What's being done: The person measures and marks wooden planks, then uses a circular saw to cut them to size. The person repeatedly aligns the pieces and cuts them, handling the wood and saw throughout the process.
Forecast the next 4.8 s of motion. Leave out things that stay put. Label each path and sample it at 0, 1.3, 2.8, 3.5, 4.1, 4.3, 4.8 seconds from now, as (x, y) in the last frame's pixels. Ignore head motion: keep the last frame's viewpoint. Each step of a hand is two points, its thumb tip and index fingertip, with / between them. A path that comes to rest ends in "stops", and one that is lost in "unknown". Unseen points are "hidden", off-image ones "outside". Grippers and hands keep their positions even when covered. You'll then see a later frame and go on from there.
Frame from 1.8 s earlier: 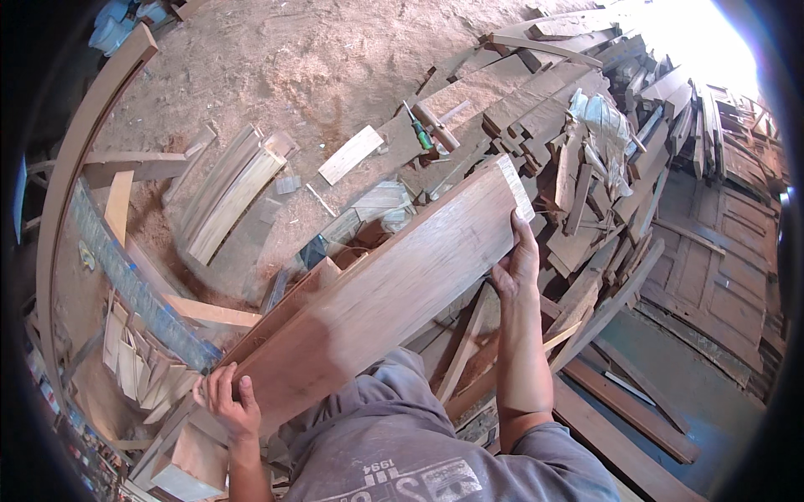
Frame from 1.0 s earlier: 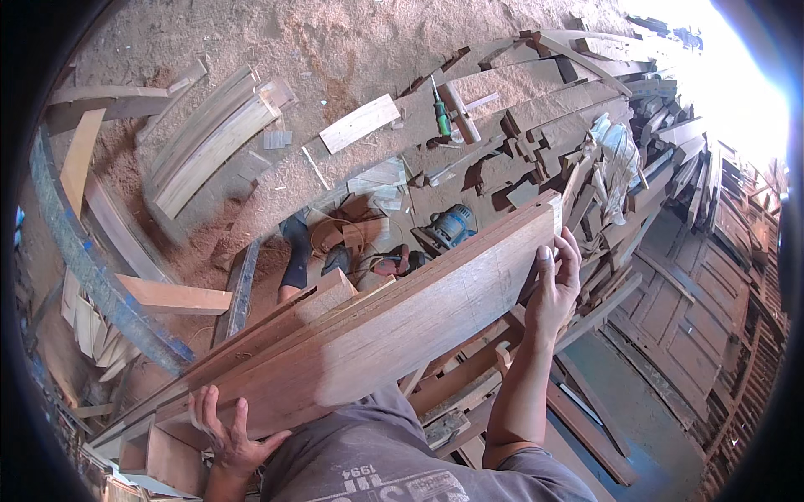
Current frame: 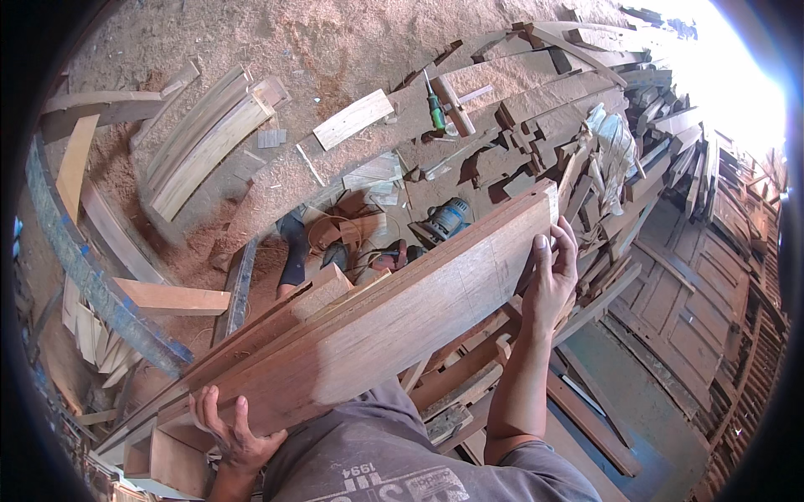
wide wooden plank: (389, 320) (388, 319) (301, 378) (376, 303) (317, 211) (286, 190) (316, 210)
red circular saw: (393, 256) (393, 256) (393, 256) (393, 256) (393, 256) (393, 256) (394, 282)
left hand: (283, 420)/(239, 399) (283, 419)/(238, 398) (199, 426)/(175, 425) (289, 365)/(249, 339) (226, 361)/(201, 336) (209, 364)/(186, 335) (227, 366)/(208, 341)
right hand: (540, 238)/(549, 226) (539, 238)/(548, 225) (574, 213)/(578, 200) (524, 280)/(527, 272) (366, 270)/(366, 272) (385, 243)/(391, 242) (395, 274)/(412, 266)

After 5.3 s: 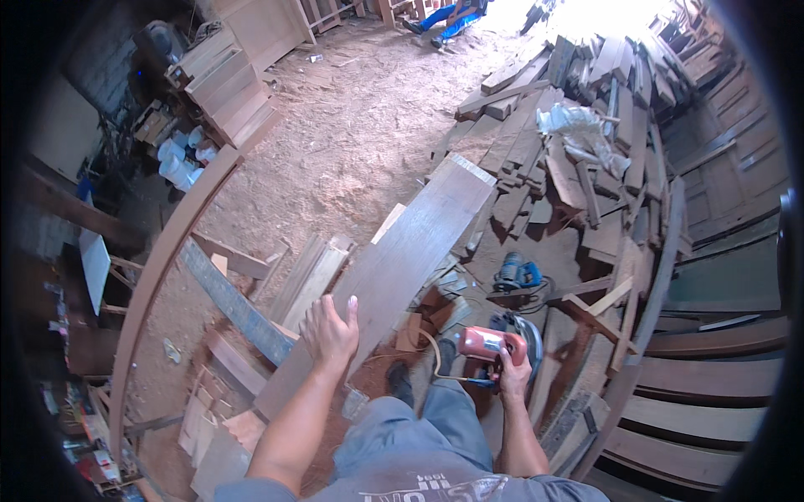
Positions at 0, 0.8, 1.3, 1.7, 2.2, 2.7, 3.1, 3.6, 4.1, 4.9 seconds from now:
wide wooden plank: (383, 279) (377, 291) (373, 305) (371, 306) (369, 306) (369, 305) (368, 306) (366, 310) (360, 319) (356, 322)
red circular saw: (500, 348) (499, 270) (493, 267) (491, 265) (484, 261) (477, 255) (474, 253) (462, 244) (453, 236) (439, 226)
right hand: (506, 348)/(509, 342) (513, 274)/(509, 261) (510, 261)/(502, 251) (509, 259)/(501, 250) (503, 255)/(494, 245) (495, 247)/(485, 238) (492, 242)/(484, 234) (477, 231)/(471, 228) (467, 224)/(462, 218) (452, 211)/(449, 209)

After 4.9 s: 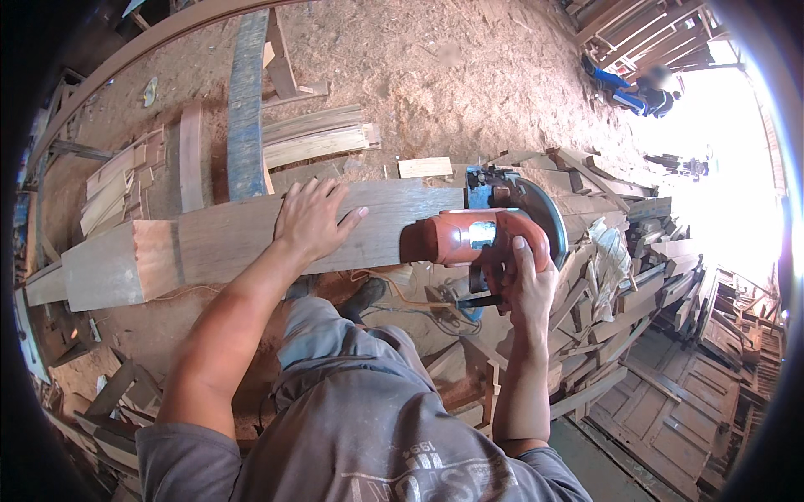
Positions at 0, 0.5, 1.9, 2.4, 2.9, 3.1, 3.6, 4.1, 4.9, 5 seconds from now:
wide wooden plank: (342, 226) (348, 222) (376, 212) (365, 200) (327, 201) (335, 210) (373, 212) (368, 211) (356, 210) (356, 210)
red circular saw: (498, 235) (513, 221) (429, 363) (403, 326) (389, 337) (399, 319) (407, 323) stops
left hand: (362, 213)/(342, 189) (356, 213)/(339, 185) (357, 199)/(337, 176) (319, 195)/(308, 182) (305, 201)/(287, 181) (311, 213)/(290, 190) (337, 208)/(320, 188) (354, 201)/(337, 181) (290, 209)/(272, 179) (291, 210)/(273, 180)
right hand: (520, 238)/(514, 230) (510, 220)/(506, 210) (434, 361)/(434, 356) (402, 320)/(403, 324) (387, 327)/(395, 330) (384, 303)/(388, 303) (465, 216)/(477, 184) (456, 262)/(430, 253) (395, 228)/(385, 227) (396, 230)/(386, 228)

